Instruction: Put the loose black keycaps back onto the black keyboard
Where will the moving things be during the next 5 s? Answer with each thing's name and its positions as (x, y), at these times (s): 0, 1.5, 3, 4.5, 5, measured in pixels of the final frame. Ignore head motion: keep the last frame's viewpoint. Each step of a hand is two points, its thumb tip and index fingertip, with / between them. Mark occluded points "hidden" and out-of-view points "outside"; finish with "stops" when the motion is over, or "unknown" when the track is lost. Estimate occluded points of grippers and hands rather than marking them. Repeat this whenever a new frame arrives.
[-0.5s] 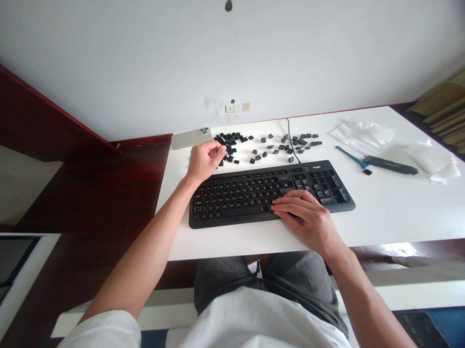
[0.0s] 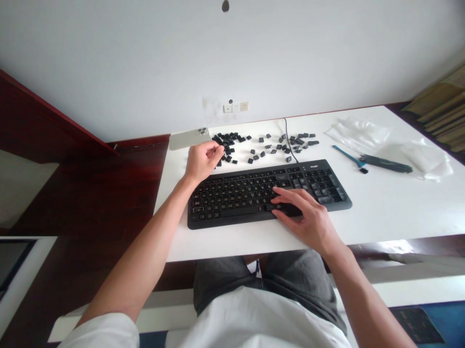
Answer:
right hand: (278, 209)/(274, 188) (287, 209)/(280, 207) (291, 212)/(277, 208) stops

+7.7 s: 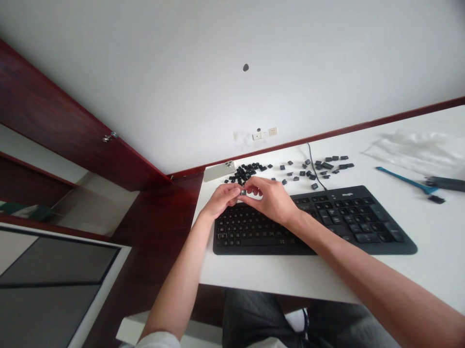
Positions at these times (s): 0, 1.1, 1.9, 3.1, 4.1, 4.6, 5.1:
small black keycap: (243, 191) (267, 179) (273, 180) stops
small black keycap: hidden hidden (284, 189) (289, 217) (292, 221) stops
left hand: (240, 189)/(244, 193) (240, 195)/(241, 192) (247, 192)/(246, 195) stops
right hand: (241, 197)/(247, 193) (270, 180)/(265, 177) (286, 192)/(285, 188) (293, 223)/(287, 223) (295, 227)/(293, 225) stops

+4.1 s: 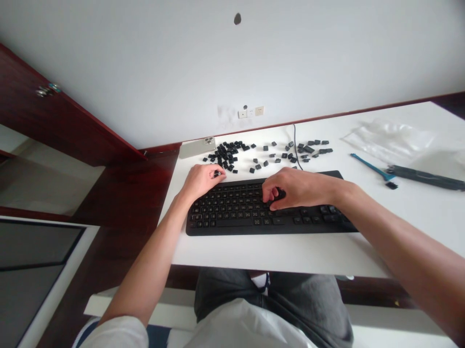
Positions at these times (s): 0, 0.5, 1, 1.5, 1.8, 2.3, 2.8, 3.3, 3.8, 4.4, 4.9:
small black keycap: (269, 203) (269, 202) (270, 203) (269, 203) (270, 201) (273, 185) (281, 181) (270, 202) (270, 204) (270, 204) (265, 204)
left hand: (226, 176)/(224, 176) (226, 176)/(224, 176) (225, 176)/(224, 176) (221, 171)/(220, 172) (216, 166)/(215, 169) (216, 166)/(214, 169) (218, 168)/(216, 171) (219, 169)/(218, 172) (219, 170)/(218, 172) (223, 172)/(222, 174) (223, 172)/(221, 174)
right hand: (271, 209)/(269, 206) (273, 206)/(270, 204) (271, 207)/(273, 205) (273, 207)/(272, 206) (277, 204)/(269, 204) (280, 189)/(273, 186) (283, 186)/(279, 183) (276, 206)/(271, 204) (275, 208)/(271, 206) (276, 205)/(270, 206) (272, 206)/(261, 207)

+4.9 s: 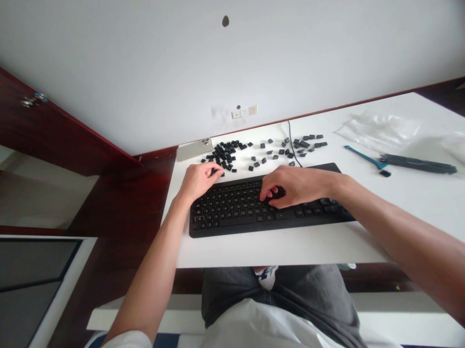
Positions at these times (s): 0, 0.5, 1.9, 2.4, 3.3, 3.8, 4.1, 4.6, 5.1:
small black keycap: (267, 200) (265, 165) (264, 163) (253, 166) (240, 183) (239, 186) (243, 182) (240, 185) (244, 181)
left hand: (222, 172)/(221, 174) (222, 174)/(221, 174) (222, 175)/(221, 173) (222, 158)/(223, 165) (240, 174)/(242, 185) (244, 176)/(246, 189) (242, 174)/(236, 190) (238, 177)/(236, 192) (220, 162)/(226, 172)
right hand: (274, 202)/(263, 204) (268, 168)/(265, 166) (266, 163)/(261, 165) (254, 171)/(248, 166) (243, 189)/(239, 180) (237, 194)/(241, 186) (238, 190)/(250, 181) (246, 192)/(242, 182) (247, 184)/(240, 183)

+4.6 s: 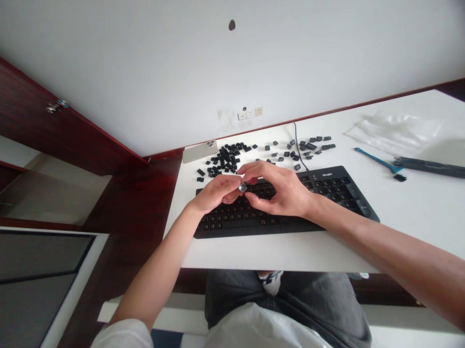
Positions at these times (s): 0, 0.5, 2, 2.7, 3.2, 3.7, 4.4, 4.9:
small black keycap: (243, 188) (247, 183) (245, 183) (247, 183) (247, 183) (234, 205) (233, 210) (230, 208)
left hand: (240, 179)/(239, 195) (223, 164)/(229, 174) (234, 231)/(223, 209) (234, 226)/(223, 206) (237, 228)/(234, 210) (197, 189)/(198, 184) (206, 149)/(212, 148) (202, 147)/(207, 147)
right hand: (249, 195)/(244, 185) (250, 187)/(243, 185) (251, 185)/(243, 183) (252, 184)/(246, 181) (252, 184)/(246, 180) (238, 207)/(233, 206) (236, 210)/(233, 214) (236, 212)/(232, 217)

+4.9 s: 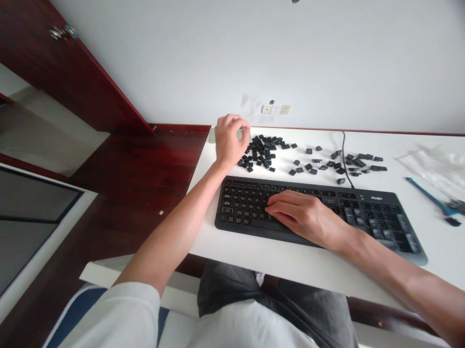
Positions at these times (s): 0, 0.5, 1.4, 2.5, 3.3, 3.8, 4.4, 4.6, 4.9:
left hand: (243, 129)/(248, 131) (244, 131)/(247, 134) (246, 135)/(251, 137) (283, 147)/(287, 135) (287, 143)/(282, 144) (287, 147)/(276, 152) (267, 166)/(268, 166) (267, 166)/(268, 167) (277, 153)/(272, 151)
right hand: (275, 213)/(267, 217) (277, 218)/(272, 226) (274, 169)/(273, 169) (290, 141)/(286, 146) (291, 142)/(287, 139) (289, 152)/(282, 150) (296, 156)/(288, 158) (295, 158)/(288, 160) (298, 153)/(289, 153)

